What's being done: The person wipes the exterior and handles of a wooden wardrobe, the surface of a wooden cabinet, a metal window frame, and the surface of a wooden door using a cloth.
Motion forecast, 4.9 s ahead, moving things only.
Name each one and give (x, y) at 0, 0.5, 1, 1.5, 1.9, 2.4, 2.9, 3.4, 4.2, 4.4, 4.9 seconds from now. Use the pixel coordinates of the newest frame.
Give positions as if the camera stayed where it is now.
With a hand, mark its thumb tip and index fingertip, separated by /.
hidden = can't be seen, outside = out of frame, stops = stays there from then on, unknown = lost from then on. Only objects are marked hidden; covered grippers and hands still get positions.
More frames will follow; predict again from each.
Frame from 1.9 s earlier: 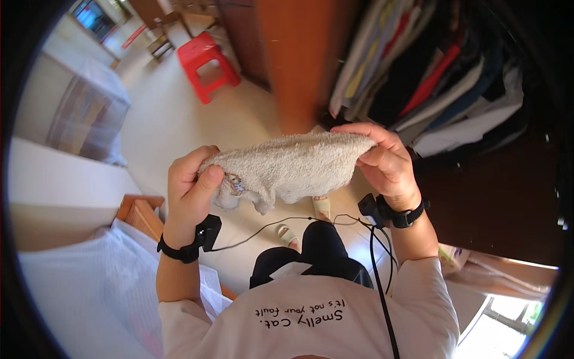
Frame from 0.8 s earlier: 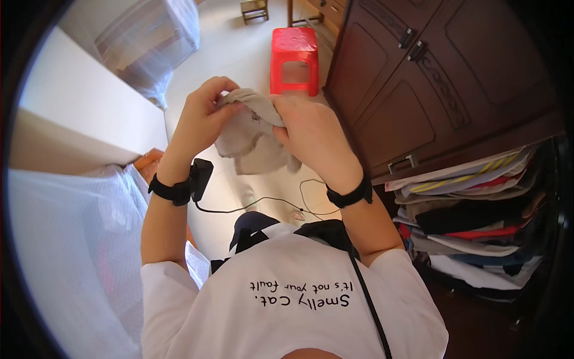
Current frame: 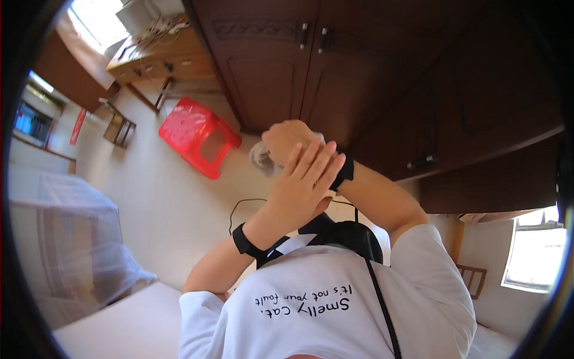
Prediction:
beige cleaning cloth: (263, 157) (350, 52) (350, 48) (316, 35) (322, 67) (236, 99) (210, 116) (346, 40) (329, 80) (371, 64) (379, 56)
dark wooden wardrobe door: (262, 49) (262, 49) (262, 49) (253, 39) (252, 48) (164, 52) (135, 55) (173, 21) stops
dark wooden wardrobe door: (363, 58) (363, 58) (363, 58) (363, 58) (363, 58) (363, 58) (363, 58) (389, 34) (370, 25) (373, 22) (406, 1)
left hand: (325, 196)/(339, 155) (244, 113)/(244, 102) (291, 57)/(295, 46) (302, 67)/(308, 58) (279, 94)/(286, 78) (210, 136)/(207, 119) (160, 120)/(163, 113) (197, 157)/(197, 149) outside/(327, 3) (333, 7)/(332, 7) (342, 38)/(339, 32)
right hand: (276, 153)/(283, 151) (354, 55)/(360, 41) (352, 61)/(351, 49) (319, 46)/(318, 34) (319, 70)/(322, 58) (244, 109)/(237, 96) (213, 109)/(212, 97) (345, 48)/(345, 35) (334, 76)/(339, 69) (373, 67)/(380, 59) (383, 57)/(378, 55)

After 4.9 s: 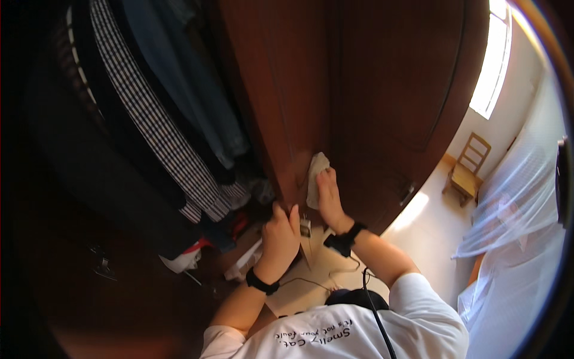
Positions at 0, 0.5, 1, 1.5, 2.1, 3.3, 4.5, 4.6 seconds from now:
beige cleaning cloth: (316, 178) outside outside hidden (305, 174) (332, 222) (468, 184) (469, 176)
dark wooden wardrobe door: (287, 108) (268, 77) (258, 35) (264, 55) (288, 106) (285, 138) (412, 140) (410, 143)
left hand: (296, 208)/(284, 203) (289, 204)/(267, 199) (284, 203)/(262, 205) (279, 199)/(260, 201) (291, 208)/(271, 198) (347, 227)/(336, 223) (405, 201)/(398, 170) (390, 206)/(384, 179)
right hand: (321, 175)/(313, 176) outside outside unknown

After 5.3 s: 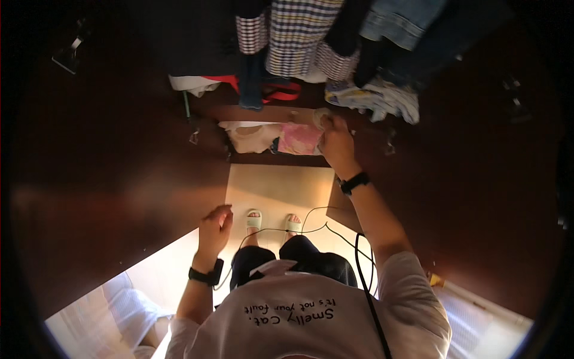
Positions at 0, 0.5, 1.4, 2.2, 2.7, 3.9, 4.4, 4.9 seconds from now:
beige cleaning cloth: (321, 118) (272, 109) (213, 122) (154, 273) (232, 188) (205, 129) (199, 124) (189, 116)
dark wooden wardrobe door: (103, 175) (103, 175) (103, 175) (103, 175) (103, 175) (160, 193) (157, 190) (155, 186)
left hand: (231, 214)/(230, 206) (211, 253)/(210, 247) (199, 274)/(198, 267) (106, 279)/(119, 267) (147, 295)/(131, 280) (177, 237)/(165, 231) stops
right hand: (327, 131)/(325, 118) (251, 120)/(250, 116) (207, 116)/(199, 110) (212, 250)/(178, 214) (233, 159)/(206, 150) (205, 123)/(198, 113) (201, 119)/(192, 106) (197, 119)/(187, 112)

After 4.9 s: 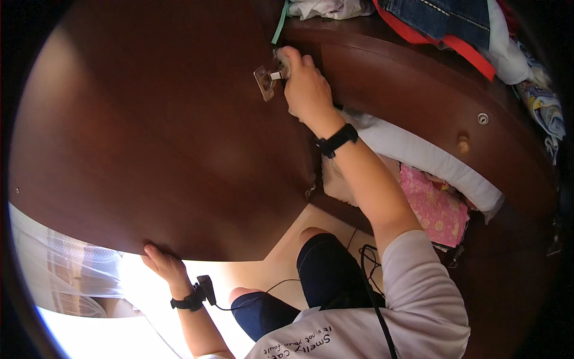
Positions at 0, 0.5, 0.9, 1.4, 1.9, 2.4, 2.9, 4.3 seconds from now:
beige cleaning cloth: (284, 63) (318, 130) (275, 104) (288, 125) (263, 83) (301, 117) (321, 190) (330, 199)
dark wooden wardrobe door: (157, 133) (155, 138) (155, 138) (154, 147) (147, 153) (161, 159) (218, 174) (214, 188)
left hand: (145, 249)/(144, 227) (145, 247)/(140, 224) (144, 248)/(143, 227) (143, 248)/(142, 226) (144, 250)/(140, 227) (141, 249)/(139, 229) (126, 250)/(128, 238) (120, 257)/(115, 241)
right hand: (295, 75)/(283, 54) (334, 106)/(321, 66) (283, 113)/(271, 88) (294, 114)/(276, 89) (267, 104)/(253, 72) (300, 114)/(300, 84) (323, 187)/(319, 173) (341, 190)/(334, 176)

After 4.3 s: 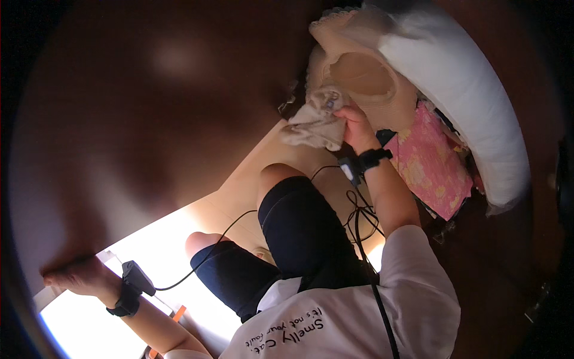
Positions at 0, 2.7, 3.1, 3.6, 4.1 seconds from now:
beige cleaning cloth: (317, 121) (374, 180) (287, 270) (233, 272) (279, 269)
dark wooden wardrobe door: (143, 108) (170, 120) (93, 155) stops
left hand: (41, 275)/(37, 240) (67, 298)/(48, 271) (237, 282)/(252, 240) (190, 277)/(177, 273) (175, 269)/(155, 262)
right hand: (335, 112)/(326, 90) (385, 184)/(385, 156) (334, 265)/(279, 216) (316, 259)/(275, 210) (330, 270)/(296, 209)

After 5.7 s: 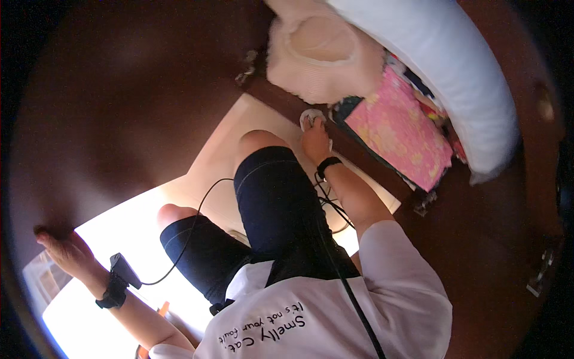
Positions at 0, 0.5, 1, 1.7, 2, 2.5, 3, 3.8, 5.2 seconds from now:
beige cleaning cloth: (312, 120) (264, 86) (246, 103) outside (128, 139) (20, 166) (116, 162) (185, 162) hidden
dark wooden wardrobe door: (117, 108) (119, 120) (118, 114) (69, 118) (50, 90) hidden hidden (170, 33) hidden
left hand: (44, 238)/(40, 211) (48, 247)/(41, 213) (48, 250)/(38, 216) (57, 225)/(61, 205) (63, 205)/(57, 180) (87, 203)/(70, 180) (86, 268)/(81, 261) (114, 279)/(112, 274) unknown
right hand: (306, 134)/(309, 120) (261, 97)/(262, 91) (245, 98)/(254, 82) unknown

